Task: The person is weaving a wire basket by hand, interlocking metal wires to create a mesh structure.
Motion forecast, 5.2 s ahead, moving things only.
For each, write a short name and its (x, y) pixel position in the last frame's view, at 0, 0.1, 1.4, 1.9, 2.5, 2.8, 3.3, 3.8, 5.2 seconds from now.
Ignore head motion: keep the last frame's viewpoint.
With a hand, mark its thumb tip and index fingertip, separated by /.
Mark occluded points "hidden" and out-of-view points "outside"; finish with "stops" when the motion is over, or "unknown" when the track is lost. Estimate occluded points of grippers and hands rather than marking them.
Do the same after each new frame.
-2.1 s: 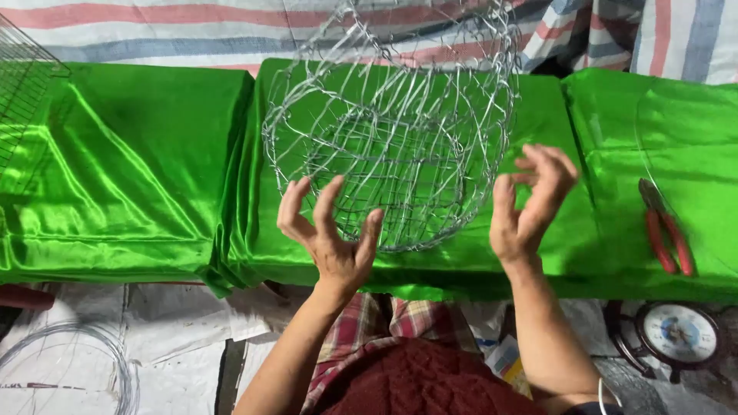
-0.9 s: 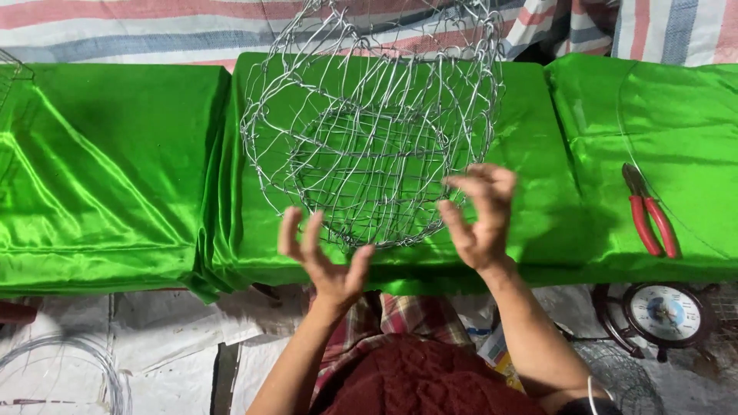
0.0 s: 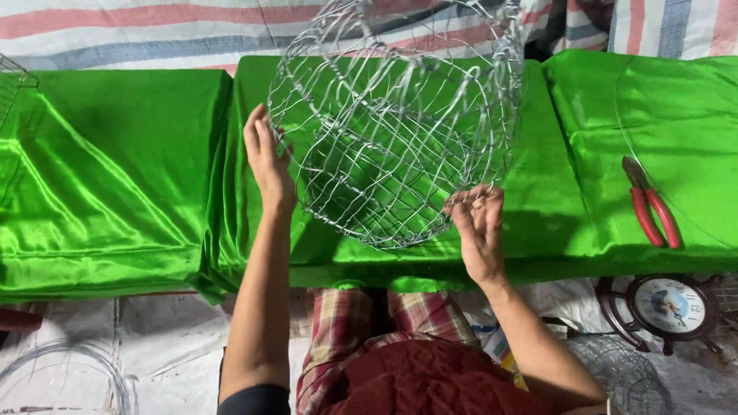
woven wire basket: (395, 121) (396, 121) (407, 126) stops
left hand: (257, 124)/(261, 108) (248, 148)/(260, 142) (265, 136)/(278, 140) (269, 150)/(280, 149) (306, 183)/(307, 187) (304, 187)/(300, 186) (278, 159)/(300, 150) (284, 161)/(293, 146) (344, 213)/(323, 195)

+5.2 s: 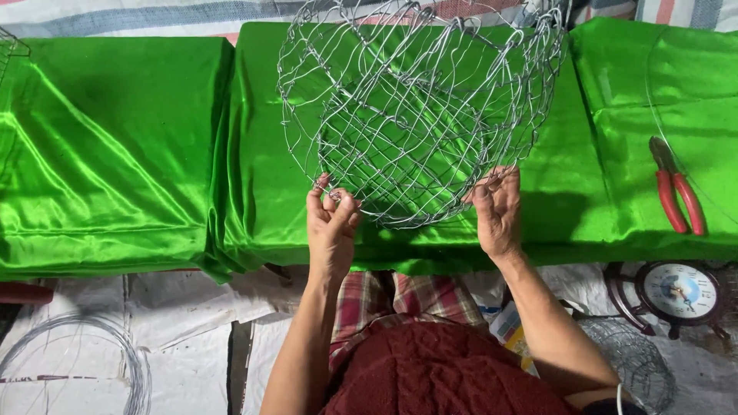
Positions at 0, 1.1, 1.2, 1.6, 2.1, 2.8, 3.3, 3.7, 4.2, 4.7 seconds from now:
left hand: (348, 199)/(326, 180) (410, 217)/(390, 195) (426, 214)/(402, 185) (413, 210)/(401, 186) (425, 221)/(402, 196) (411, 174)/(420, 114) (406, 176)/(416, 112) (402, 180)/(414, 110) (398, 179)/(411, 113) (306, 170)/(269, 137)
right hand: (478, 187)/(483, 175) (433, 212)/(468, 176) (432, 214)/(471, 177) (432, 210)/(470, 172) (439, 212)/(465, 170) (448, 182)/(483, 120) (435, 179)/(478, 120) (446, 182)/(478, 116) (446, 168)/(480, 110) (482, 180)/(523, 105)

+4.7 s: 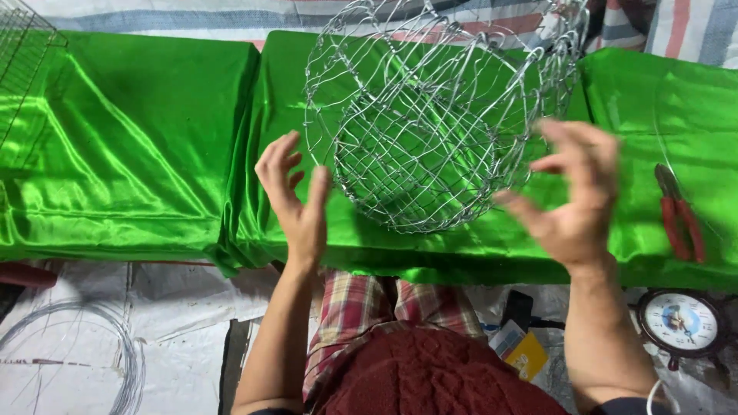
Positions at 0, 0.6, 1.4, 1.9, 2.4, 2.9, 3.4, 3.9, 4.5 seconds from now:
left hand: (330, 169)/(297, 136) (290, 122)/(296, 115) (398, 205)/(397, 177) (424, 227)/(431, 145) (455, 215)/(430, 160) (431, 219)/(434, 144) (463, 217)/(434, 154) (457, 219)/(416, 139) (293, 103)/(293, 65)
right hand: (499, 188)/(541, 120) (530, 158)/(560, 119) (449, 219)/(486, 175) (431, 214)/(477, 151) (437, 208)/(479, 165) (485, 213)/(480, 154) (442, 192)/(481, 155) (446, 193)/(476, 153) (495, 174)/(559, 88)

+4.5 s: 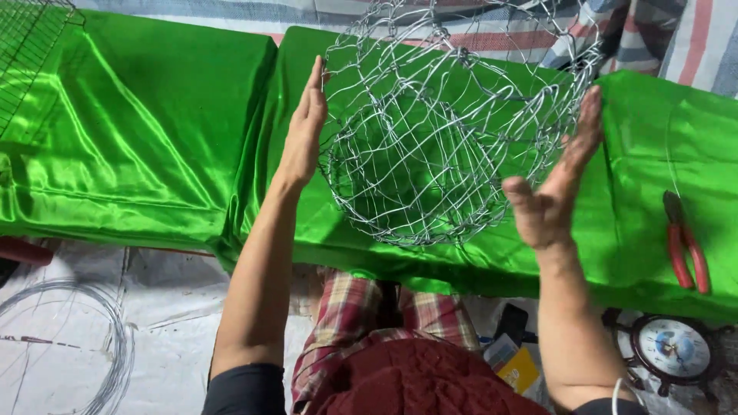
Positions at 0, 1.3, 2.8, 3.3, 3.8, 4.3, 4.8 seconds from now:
woven wire basket: (452, 120) (444, 131) (439, 141) (444, 130) (443, 126) (428, 136) (430, 132)
left hand: (318, 96)/(319, 60) (367, 208)/(350, 183) (380, 239)/(341, 195) (348, 153)/(316, 119) (313, 80)/(313, 55) (308, 89)/(297, 67) (374, 249)/(366, 235)
right hand: (515, 185)/(589, 105) (434, 228)/(459, 204) (480, 239)/(524, 204) (525, 189)/(549, 146) (484, 221)/(526, 181) (459, 231)/(514, 207) (405, 231)/(425, 203)

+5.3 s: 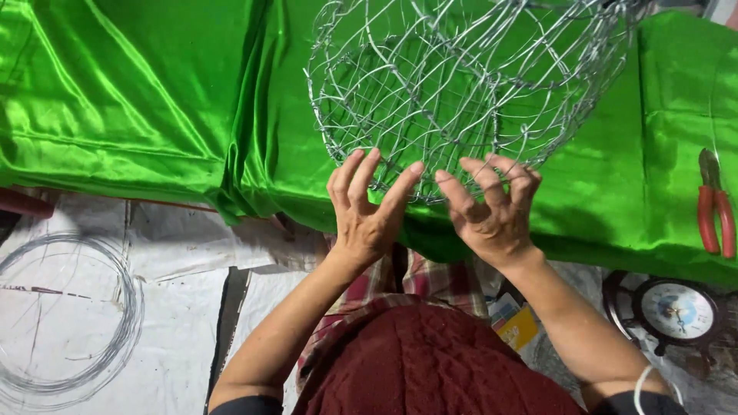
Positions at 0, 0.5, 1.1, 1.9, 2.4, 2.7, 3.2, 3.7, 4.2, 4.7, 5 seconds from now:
woven wire basket: (461, 92) (463, 92) (453, 88) (452, 80) (447, 86) (446, 80) (449, 78) (456, 80) (446, 81) stops
left hand: (409, 179)/(421, 164) (423, 183)/(428, 174) (425, 187)/(417, 166) (294, 76)/(285, 33) (285, 40)/(283, 13) (360, 191)/(353, 183) (377, 170)/(393, 162) (387, 168)/(382, 146) (414, 190)/(422, 177) (412, 170)/(429, 156) (377, 187)/(339, 153)
right hand: (451, 184)/(438, 174) (444, 177)/(445, 179) (525, 172)/(549, 158) (587, 133)/(592, 77) (499, 195)/(565, 151) (474, 201)/(500, 183) (444, 173)/(480, 146) (456, 159)/(496, 154) (466, 175)/(511, 140) (465, 170)/(490, 141) (535, 171)/(589, 128)

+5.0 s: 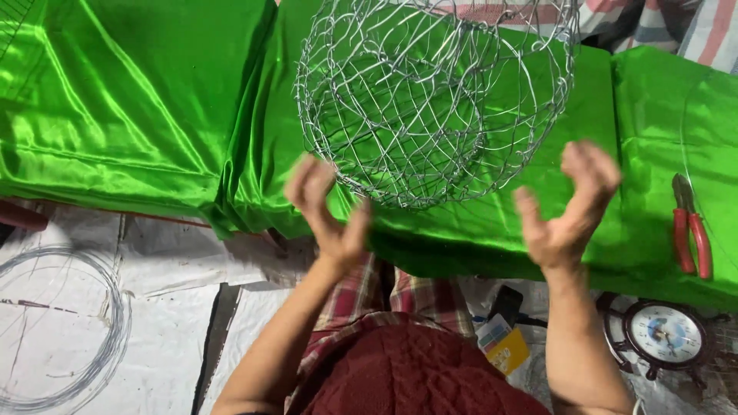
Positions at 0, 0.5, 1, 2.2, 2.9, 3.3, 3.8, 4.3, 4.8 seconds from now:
woven wire basket: (435, 97) (418, 91) (441, 81) (427, 130) (427, 111) (432, 98) (429, 96) (428, 110) (422, 113)
left hand: (371, 199)/(336, 165) (278, 95)/(283, 64) (296, 26)/(321, 10) (414, 198)/(394, 204) (405, 193)/(397, 194) (404, 192)/(407, 187) (335, 181)/(315, 168) (272, 70)/(314, 59) (283, 120)/(281, 116)
right hand: (520, 186)/(568, 146) (536, 136)/(545, 99) (516, 189)/(566, 146) (448, 188)/(472, 186) (460, 204)/(491, 169) (455, 196)/(487, 164) (585, 144)/(584, 110) (554, 177)/(557, 140) (527, 203)/(541, 184)

